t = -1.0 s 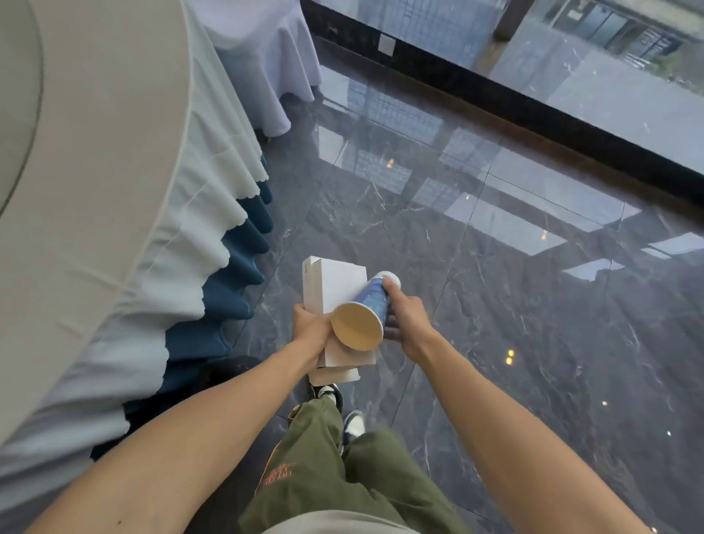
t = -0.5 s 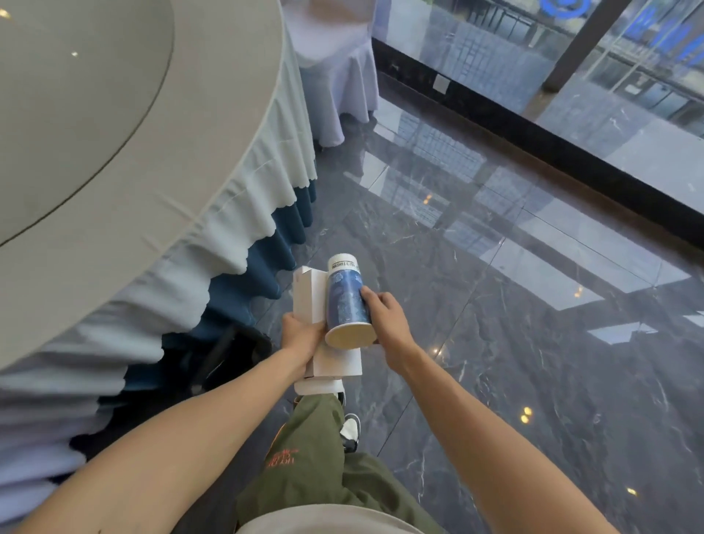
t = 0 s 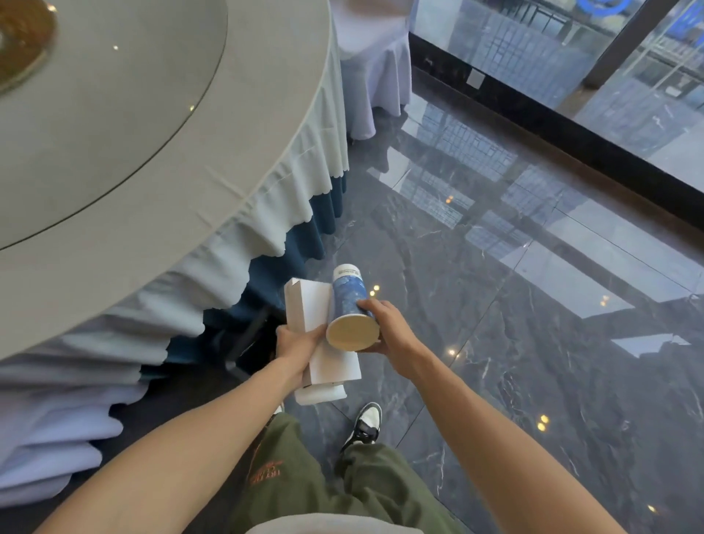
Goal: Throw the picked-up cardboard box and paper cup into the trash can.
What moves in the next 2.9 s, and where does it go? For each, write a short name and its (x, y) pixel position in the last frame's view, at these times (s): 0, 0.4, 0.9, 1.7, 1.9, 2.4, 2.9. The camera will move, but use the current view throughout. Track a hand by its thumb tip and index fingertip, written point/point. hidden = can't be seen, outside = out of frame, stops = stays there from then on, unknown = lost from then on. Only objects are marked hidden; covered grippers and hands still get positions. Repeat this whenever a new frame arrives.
blue and white paper cup: (351, 309) (288, 352) (236, 329) (224, 342) (224, 342) (224, 342) hidden
long white cardboard box: (319, 330) (223, 384) (170, 377) (192, 377) (192, 381) (207, 368) (209, 369)
small white box with open flap: (320, 393) (211, 445) (135, 432) (169, 428) (180, 423) (250, 365) (249, 348)
left hand: (333, 328)/(308, 330) (224, 378)/(210, 381) (168, 373)/(165, 368) (192, 369)/(193, 371) (193, 368)/(200, 376) (208, 362)/(208, 363) (205, 362)/(209, 361)
right hand: (358, 302)/(360, 310) (292, 338)/(305, 351) (253, 337)/(264, 352) (195, 387)/(202, 394) (205, 379)/(199, 396) (255, 368)/(253, 379) (252, 366)/(250, 377)

